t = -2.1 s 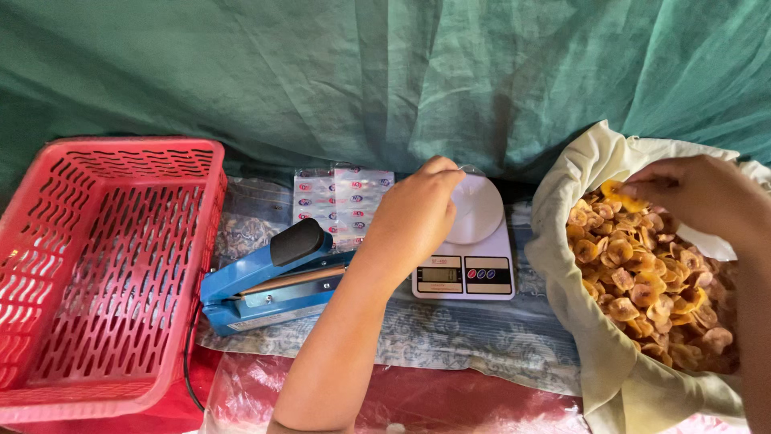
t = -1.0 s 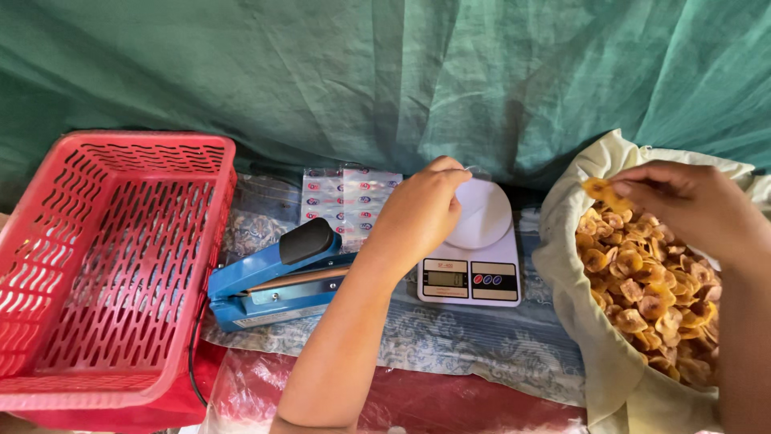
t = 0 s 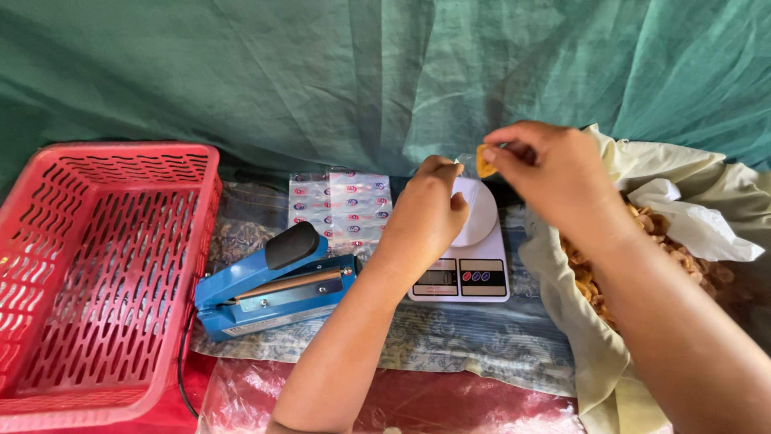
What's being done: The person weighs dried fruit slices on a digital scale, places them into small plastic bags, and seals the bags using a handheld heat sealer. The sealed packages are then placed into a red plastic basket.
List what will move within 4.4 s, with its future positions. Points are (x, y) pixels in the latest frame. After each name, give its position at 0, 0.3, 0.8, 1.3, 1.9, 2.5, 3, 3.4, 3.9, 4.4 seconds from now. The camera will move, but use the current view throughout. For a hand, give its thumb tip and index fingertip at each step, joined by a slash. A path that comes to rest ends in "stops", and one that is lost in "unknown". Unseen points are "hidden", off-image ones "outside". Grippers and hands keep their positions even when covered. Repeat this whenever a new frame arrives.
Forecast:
small clear plastic bag: (464, 193) (464, 183) (462, 179) (485, 198) (477, 191) (487, 207) (467, 190) (468, 189) (480, 202) (468, 194)
left hand: (453, 196)/(458, 167) (455, 193)/(457, 161) (453, 189)/(457, 157) (474, 205)/(482, 175) (464, 200)/(472, 171) (486, 207)/(485, 182) (455, 197)/(463, 165) (456, 195)/(463, 165) (462, 206)/(472, 175) (456, 199)/(463, 166)
right hand: (491, 156)/(490, 141) (514, 163)/(515, 153) (611, 260)/(621, 238) (514, 201)/(503, 185) (603, 248)/(602, 237) (501, 195)/(499, 170) (596, 222)/(590, 208) (634, 219)/(625, 204) (493, 187)/(489, 166) (628, 248)/(607, 226)

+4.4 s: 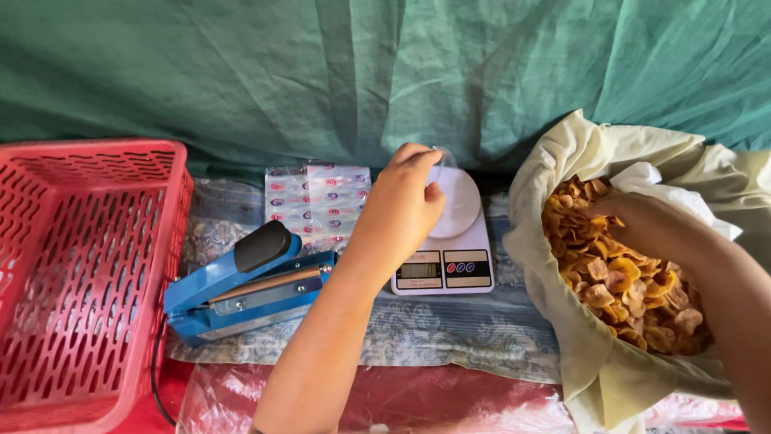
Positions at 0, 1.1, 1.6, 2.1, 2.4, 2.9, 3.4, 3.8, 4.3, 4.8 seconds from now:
small clear plastic bag: (445, 181) (436, 176) (457, 186) (457, 190) (458, 187) (470, 196) (461, 194) (465, 195) (476, 195) (460, 188)
left hand: (432, 186)/(439, 152) (424, 178)/(432, 147) (445, 184)/(454, 153) (441, 189)/(451, 157) (443, 184)/(452, 152) (454, 195)/(463, 166) (449, 189)/(457, 158) (450, 191)/(458, 161) (458, 195)/(467, 165) (445, 185)/(453, 154)
right hand: (602, 233)/(582, 212) (585, 217)/(574, 202) (592, 185)/(585, 174) (542, 171)/(517, 145) (616, 251)/(603, 228) (594, 184)/(587, 173) (558, 184)/(547, 172) (597, 232)/(595, 222) (484, 172)/(486, 156) (618, 268)/(608, 238)

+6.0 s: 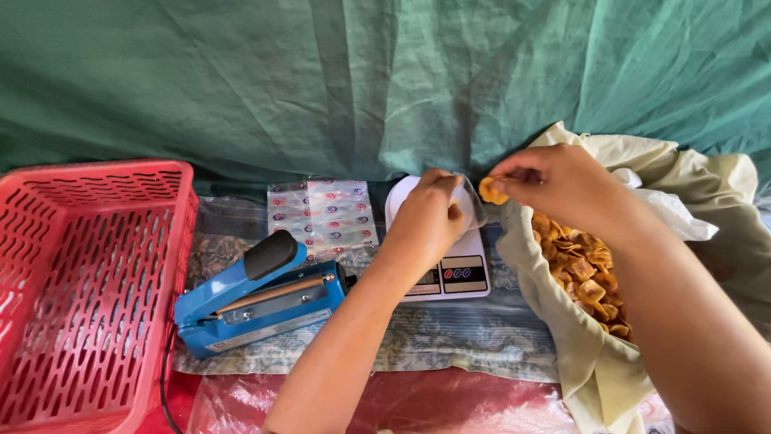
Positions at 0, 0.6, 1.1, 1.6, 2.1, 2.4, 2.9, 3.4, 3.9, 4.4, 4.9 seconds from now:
small clear plastic bag: (469, 207) (462, 202) (437, 199) (447, 200) (461, 205) (456, 208) (451, 205) (452, 207) (445, 214) (448, 218) (456, 219)
dried fruit slice: (493, 190) (471, 187) hidden hidden hidden hidden hidden hidden hidden hidden hidden
left hand: (451, 207)/(458, 178) (447, 203)/(453, 173) (430, 196)/(438, 169) (438, 194)/(444, 166) (449, 202)/(457, 176) (449, 207)/(454, 176) (441, 199)/(448, 174) (442, 198)/(450, 168) (440, 195)/(445, 163) (436, 206)/(439, 194) (444, 197)/(458, 200)
right hand: (497, 190)/(497, 180) (471, 180)/(473, 167) (555, 162)/(560, 159) (615, 214)/(609, 204) (542, 185)/(537, 173) (501, 185)/(483, 171) (600, 226)/(591, 219) (530, 182)/(529, 171) (570, 197)/(574, 196) (589, 225)/(588, 221) (543, 208)/(532, 192)

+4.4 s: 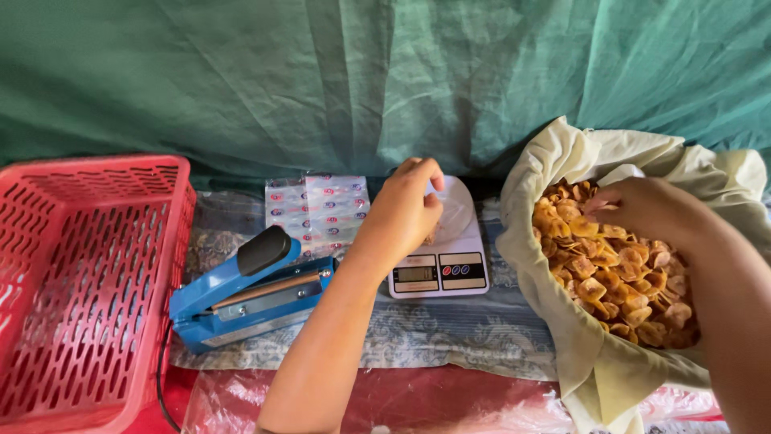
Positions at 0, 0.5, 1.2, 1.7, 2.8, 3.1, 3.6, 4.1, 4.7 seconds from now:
small clear plastic bag: (441, 212) (449, 213) (432, 195) (433, 198) (427, 206) (433, 203) (448, 208) (447, 192) (450, 180)
left hand: (429, 200)/(432, 188) (436, 191)/(451, 193) (418, 183)/(433, 167) (421, 183)/(436, 167) (426, 184)/(438, 167) (418, 197)/(441, 175) (419, 183)/(432, 175) (430, 184)/(440, 182) (438, 186)/(450, 164)
right hand: (588, 217)/(587, 213) (538, 200)/(527, 184) (558, 182)/(553, 175) (587, 199)/(583, 186) (437, 177)/(433, 164) (471, 193)/(443, 185) (462, 196)/(467, 191) (479, 232)/(457, 210) (470, 203)/(461, 164)

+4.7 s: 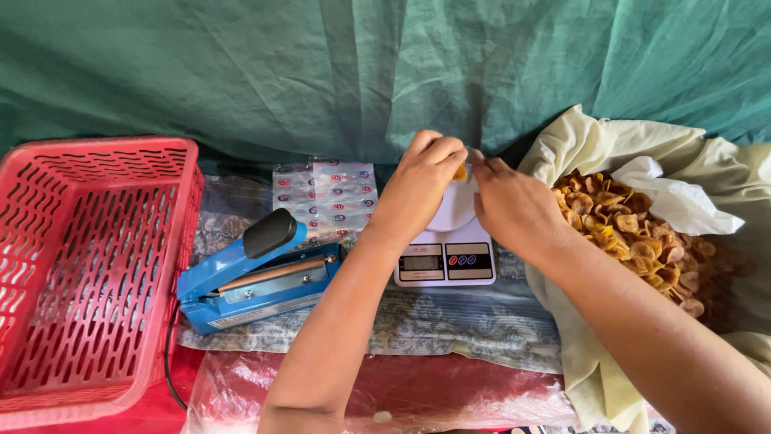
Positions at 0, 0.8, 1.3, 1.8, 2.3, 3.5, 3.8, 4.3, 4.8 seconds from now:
small clear plastic bag: (463, 171) (446, 189) (446, 189) (451, 185) (458, 182) (447, 176) (445, 183) (444, 170) (449, 175)
dried fruit slice: hidden hidden (632, 253) (501, 209) (481, 158) hidden hidden hidden hidden
left hand: (450, 176)/(464, 154) (411, 140)/(414, 121) (429, 167)/(442, 160) (457, 201)/(452, 192) (453, 168)/(460, 162) (438, 171)/(446, 145) (439, 170)/(445, 146) (439, 160)/(443, 130) (441, 167)/(448, 138)
right hand: (481, 195)/(474, 155) (612, 253)/(615, 224) (638, 243)/(634, 234) (516, 213)/(512, 201) (495, 163)/(496, 158) (507, 165)/(501, 146) (496, 149)/(491, 131) (589, 219)/(584, 212) (562, 172)/(553, 160)

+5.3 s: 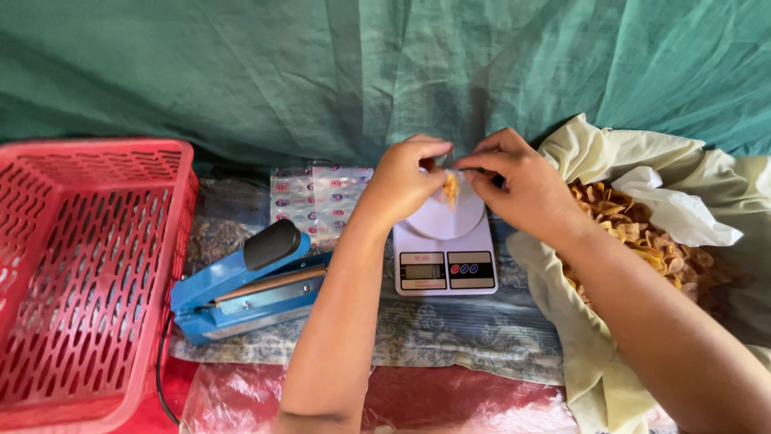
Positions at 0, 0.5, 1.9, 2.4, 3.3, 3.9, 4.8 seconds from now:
small clear plastic bag: (448, 184) (444, 189) (461, 198) (460, 206) (450, 177) (456, 180) (457, 184)
left hand: (445, 173)/(451, 144) (431, 189)/(449, 178) (452, 184)/(449, 188) (451, 183)/(461, 174) (435, 165)/(447, 144) (440, 167)/(453, 147) (440, 168)/(453, 149)
right hand: (471, 180)/(459, 164) (475, 196)/(454, 183) (563, 219)/(555, 212) (558, 239)/(559, 227) (561, 187)/(559, 174) (567, 218)/(565, 213) (575, 212)/(573, 198)

